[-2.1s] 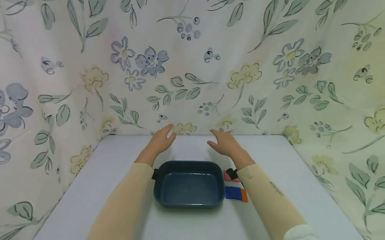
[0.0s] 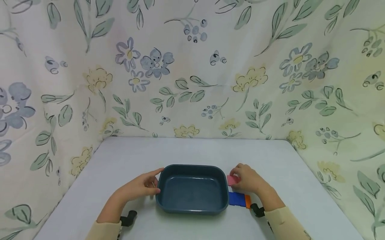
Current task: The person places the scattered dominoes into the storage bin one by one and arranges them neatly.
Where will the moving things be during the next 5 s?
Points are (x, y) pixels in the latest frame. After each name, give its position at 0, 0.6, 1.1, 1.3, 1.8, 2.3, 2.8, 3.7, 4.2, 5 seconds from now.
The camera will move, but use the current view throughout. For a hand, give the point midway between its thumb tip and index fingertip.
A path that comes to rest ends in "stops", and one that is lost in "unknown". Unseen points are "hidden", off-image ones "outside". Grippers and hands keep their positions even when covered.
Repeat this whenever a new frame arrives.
pink domino: (230, 180) (231, 177) (227, 171) (220, 174) (202, 176) (188, 175) (183, 177) (172, 182) (169, 182) (168, 183)
right hand: (231, 183) (232, 179) (229, 174) (222, 177) (203, 179) (189, 178) (184, 180) (174, 185) (170, 185) (170, 187)

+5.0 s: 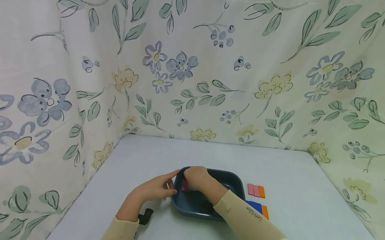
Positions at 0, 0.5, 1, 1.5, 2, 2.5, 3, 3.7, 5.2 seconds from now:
right hand: (186, 188) (190, 187) (195, 190) (209, 190) (215, 188) (225, 186) (232, 183) (251, 182) (253, 191)

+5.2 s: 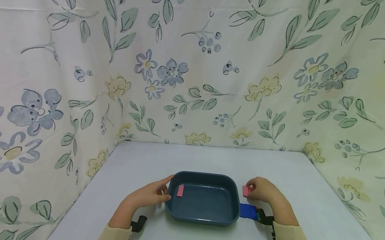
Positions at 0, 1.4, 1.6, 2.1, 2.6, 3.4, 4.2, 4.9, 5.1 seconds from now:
pink domino: (246, 191) (240, 181) (237, 181) (227, 183) (219, 187) (205, 188) (189, 192) stops
right hand: (247, 193) (242, 185) (238, 185) (229, 188) (221, 191) (207, 191) (191, 195) stops

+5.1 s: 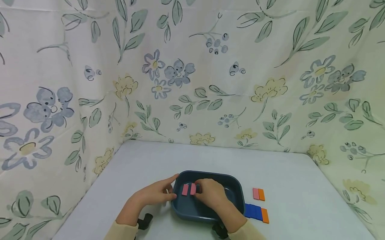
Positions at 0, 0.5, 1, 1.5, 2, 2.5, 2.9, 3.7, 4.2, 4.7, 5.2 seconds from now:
right hand: (195, 191) (192, 192) (191, 191) (190, 191) (194, 192) (207, 198) (213, 196) (228, 187) (241, 182) (254, 184) (258, 194)

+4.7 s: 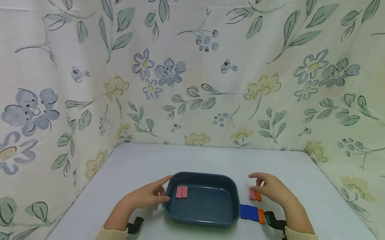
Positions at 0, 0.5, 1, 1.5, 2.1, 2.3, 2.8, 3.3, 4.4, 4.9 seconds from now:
pink domino: (252, 193) (252, 193) (252, 193) (252, 193) (251, 192) (250, 191) (248, 184) (238, 183) (218, 189) (212, 188)
right hand: (250, 185) (254, 194) (255, 196) (254, 196) (253, 195) (253, 194) (250, 188) (240, 186) (220, 191) (215, 191)

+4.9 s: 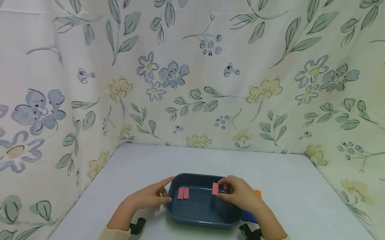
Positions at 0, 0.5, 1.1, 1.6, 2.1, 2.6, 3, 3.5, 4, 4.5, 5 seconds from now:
pink domino: (215, 189) (206, 189) (197, 192) (196, 193) (193, 193) stops
right hand: (217, 192) (207, 192) (199, 195) (198, 195) (195, 195) (194, 195) (192, 195) (194, 193) (200, 194) (212, 189) (225, 186)

